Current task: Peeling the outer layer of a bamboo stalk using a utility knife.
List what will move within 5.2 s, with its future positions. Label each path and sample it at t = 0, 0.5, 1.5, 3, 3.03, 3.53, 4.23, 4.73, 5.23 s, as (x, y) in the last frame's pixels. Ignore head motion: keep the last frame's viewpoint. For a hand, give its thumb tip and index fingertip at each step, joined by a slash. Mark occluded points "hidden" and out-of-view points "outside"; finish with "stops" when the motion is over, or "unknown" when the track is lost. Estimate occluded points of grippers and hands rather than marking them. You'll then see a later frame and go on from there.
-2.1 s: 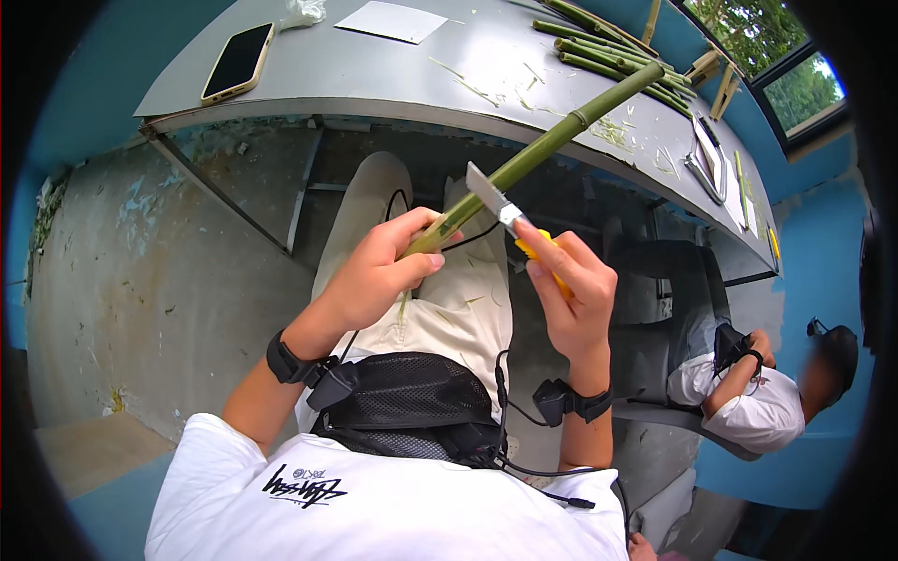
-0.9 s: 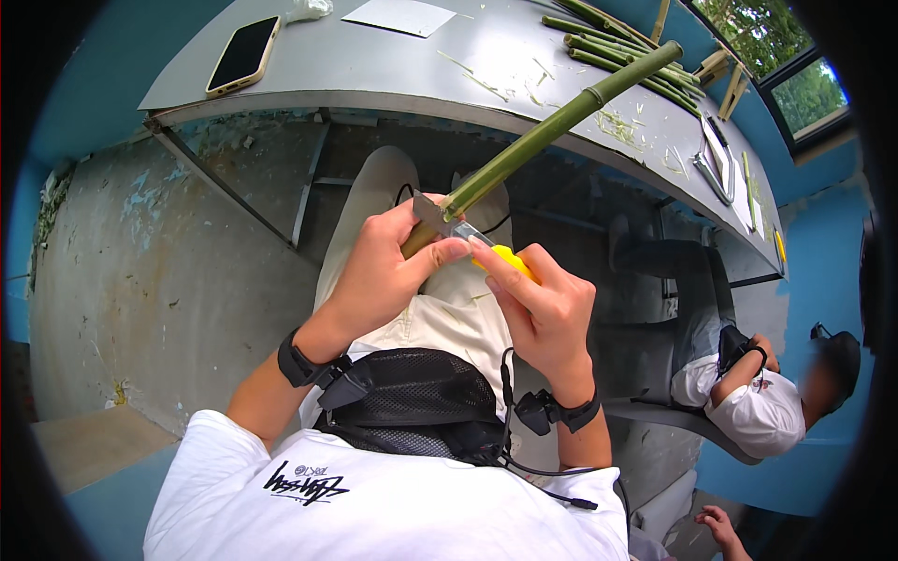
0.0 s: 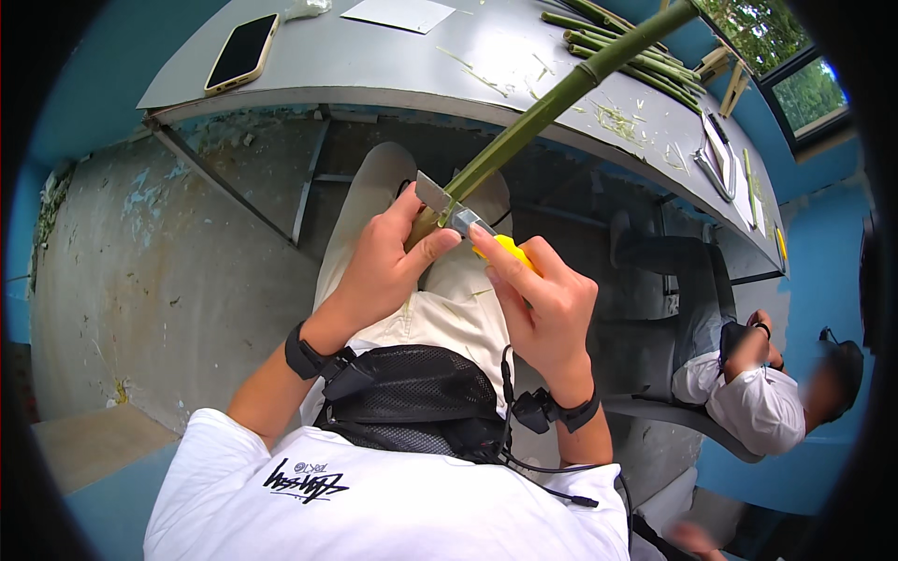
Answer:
green bamboo stalk: (542, 115) (549, 105) (549, 126) (538, 134) (538, 134) (539, 145) (524, 133) (530, 136) (523, 151)
yellow utility knife: (492, 241) (487, 240) (490, 237) (486, 231) stops
left hand: (458, 230)/(442, 216) (444, 226)/(453, 213) (463, 232)/(444, 211) (458, 225)/(446, 213) (460, 225)/(446, 212) (458, 219)/(421, 217) (454, 215)/(446, 205) (461, 227)/(443, 204) (463, 217)/(415, 220)
right hand: (491, 271)/(470, 232) (490, 267)/(466, 230) (492, 263)/(470, 223) (491, 258)/(468, 217) (491, 258)/(468, 217) (493, 258)/(473, 216) (491, 253)/(472, 210) (481, 252)/(508, 189) (484, 252)/(508, 219)

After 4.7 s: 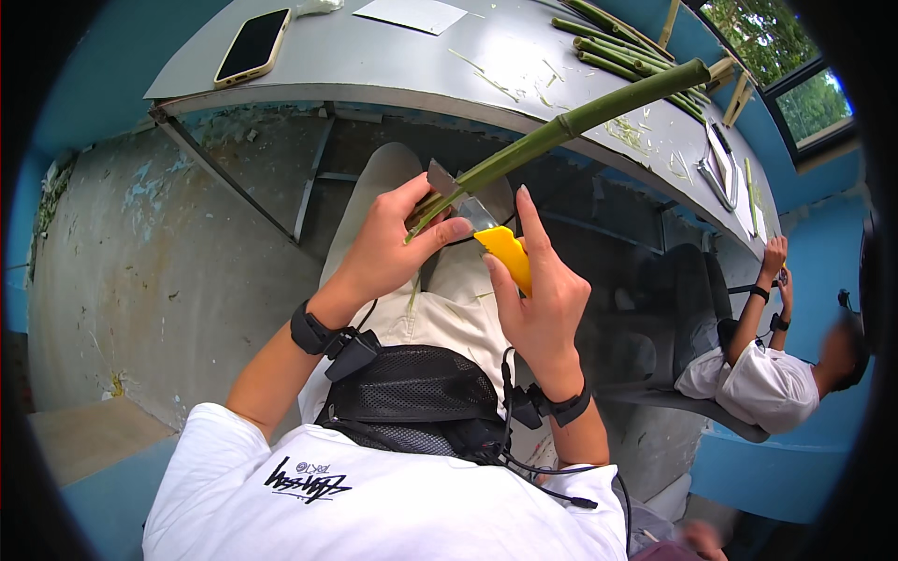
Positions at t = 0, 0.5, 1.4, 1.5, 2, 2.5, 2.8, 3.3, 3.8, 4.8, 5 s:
green bamboo stalk: (539, 142) (531, 157) (518, 146) (517, 149) (504, 158) (500, 154) (496, 158) (494, 160) (480, 168) (472, 181) (465, 185)
yellow utility knife: (491, 234) (494, 233) (490, 228) (488, 228) (494, 226) (506, 216) (494, 224) (492, 228) (493, 227) (526, 223) (523, 222)
left hand: (469, 230)/(451, 206) (470, 220)/(422, 221) (471, 219)/(442, 204) (470, 217)/(438, 205) (462, 213)/(425, 213) (476, 242)/(455, 186) (469, 224)/(439, 207) (467, 217)/(434, 206) (465, 218)/(412, 217) (469, 219)/(430, 218) (455, 218)/(428, 217)
right hand: (488, 255)/(517, 194) (490, 255)/(515, 223) (489, 250)/(510, 217) (488, 250)/(508, 217) (489, 247)/(513, 216) (498, 239)/(525, 211) (489, 247)/(512, 219) (488, 252)/(511, 221) (485, 251)/(511, 224) (518, 244)/(545, 220) (515, 242)/(541, 221)

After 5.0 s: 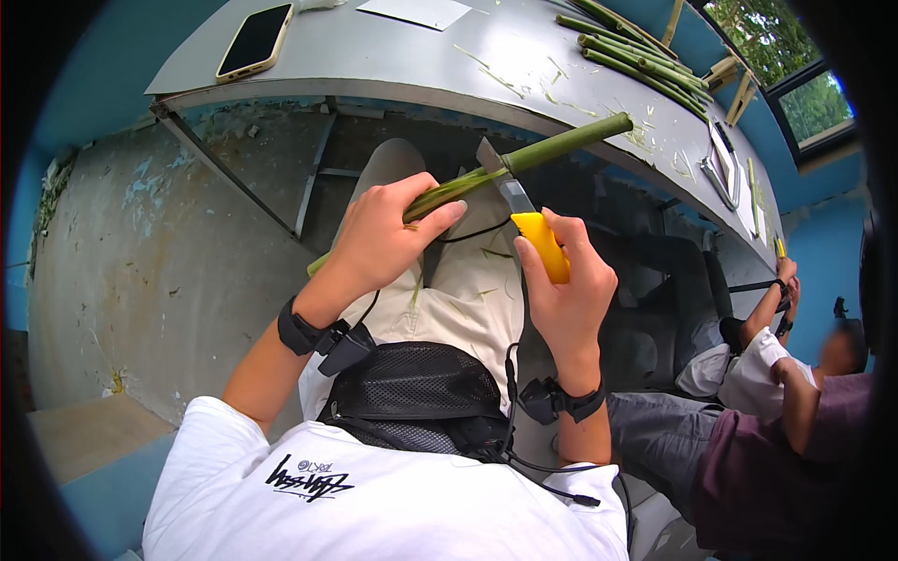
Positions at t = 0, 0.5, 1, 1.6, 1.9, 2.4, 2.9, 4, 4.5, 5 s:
green bamboo stalk: (470, 181) (466, 156) (531, 189) (481, 143) (473, 113) (488, 105) (514, 96) (550, 102) (547, 105) (554, 119)
yellow utility knife: (528, 219) (570, 215) (604, 200) (640, 203) (550, 211) (508, 228) (501, 233) stops
left hand: (459, 214)/(432, 213) (439, 198)/(464, 176) (472, 237)/(501, 192) (452, 183)/(471, 155) (442, 182)/(471, 153) (448, 199)/(477, 159) (476, 224)/(487, 162) (487, 232)/(481, 195) (485, 229)/(468, 198) (486, 228)/(457, 208)
right hand: (520, 239)/(546, 217) (546, 236)/(564, 213) (560, 194)/(561, 195) (613, 205)/(629, 196) (541, 235)/(555, 209) (509, 252)/(516, 219) (508, 253)/(503, 202) (503, 257)/(528, 231) stops

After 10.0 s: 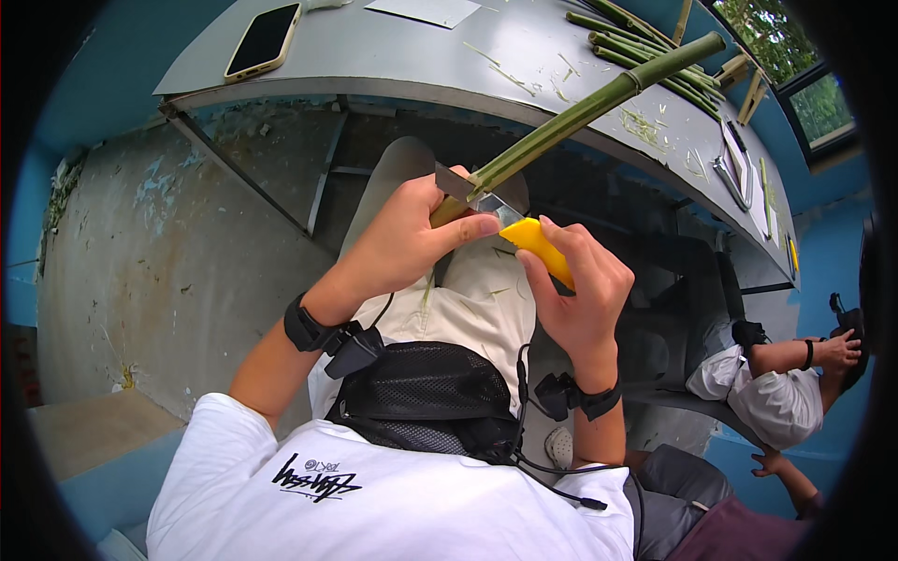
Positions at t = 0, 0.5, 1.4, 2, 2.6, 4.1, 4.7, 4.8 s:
green bamboo stalk: (572, 119) (565, 105) (577, 109) (562, 94) (567, 98) (559, 112) (565, 129) (566, 129)
left hand: (498, 225)/(480, 213) (499, 215)/(454, 233) (495, 204)/(450, 210) (469, 204)/(476, 205) (496, 216)/(469, 214) (497, 215)/(464, 212) (503, 216)/(431, 218) (503, 217)/(432, 218)

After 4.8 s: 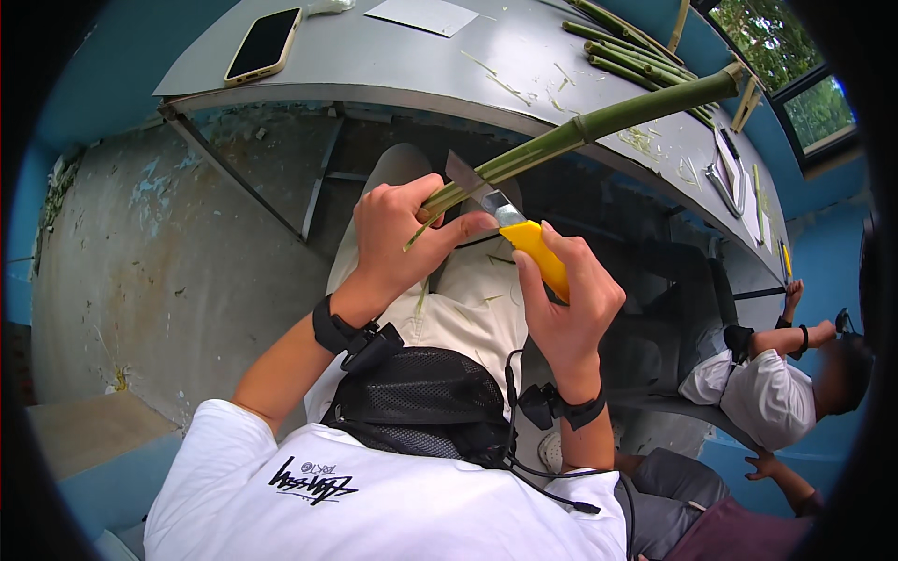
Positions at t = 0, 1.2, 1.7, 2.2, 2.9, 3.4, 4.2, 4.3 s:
green bamboo stalk: (561, 139) (530, 133) (530, 122) (507, 100) (510, 110) (512, 115) (518, 121) (517, 121)
yellow utility knife: (519, 231) (564, 213) (562, 214) (518, 219) (504, 224) (496, 222) stops
left hand: (498, 224)/(428, 225) (465, 211)/(467, 208) (466, 213)/(484, 175) (461, 190)/(482, 172) (474, 206)/(473, 188) (470, 203)/(463, 193) (468, 202)/(449, 194) (471, 198)/(449, 196)
right hand: (518, 251)/(542, 227) (558, 232)/(584, 212) (558, 235)/(579, 213) (522, 246)/(530, 218) (509, 245)/(514, 214) (505, 243)/(507, 206) stops

